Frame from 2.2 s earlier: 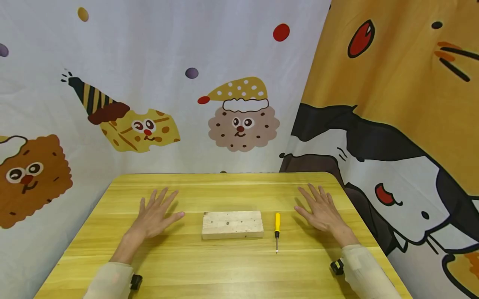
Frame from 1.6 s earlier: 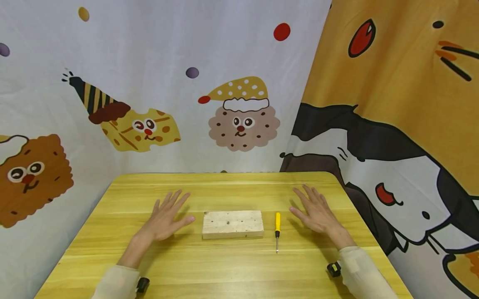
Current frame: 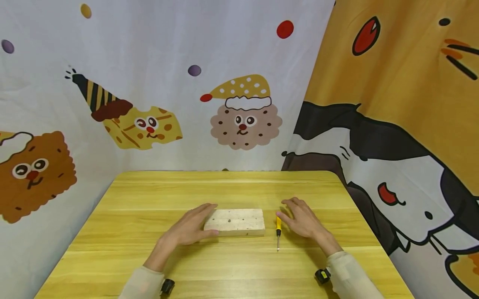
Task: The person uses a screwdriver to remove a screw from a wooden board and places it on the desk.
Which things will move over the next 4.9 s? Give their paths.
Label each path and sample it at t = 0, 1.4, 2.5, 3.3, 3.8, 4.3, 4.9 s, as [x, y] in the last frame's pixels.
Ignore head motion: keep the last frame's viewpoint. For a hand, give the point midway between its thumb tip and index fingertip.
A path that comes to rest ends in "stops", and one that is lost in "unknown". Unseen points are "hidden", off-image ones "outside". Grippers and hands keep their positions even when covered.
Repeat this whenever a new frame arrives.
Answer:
yellow-handled screwdriver: [278, 228] [280, 227] [268, 207] [245, 202] [237, 205] stops
right hand: [281, 208] [278, 216] [272, 194] [249, 193] [240, 197] [238, 198] [233, 202]

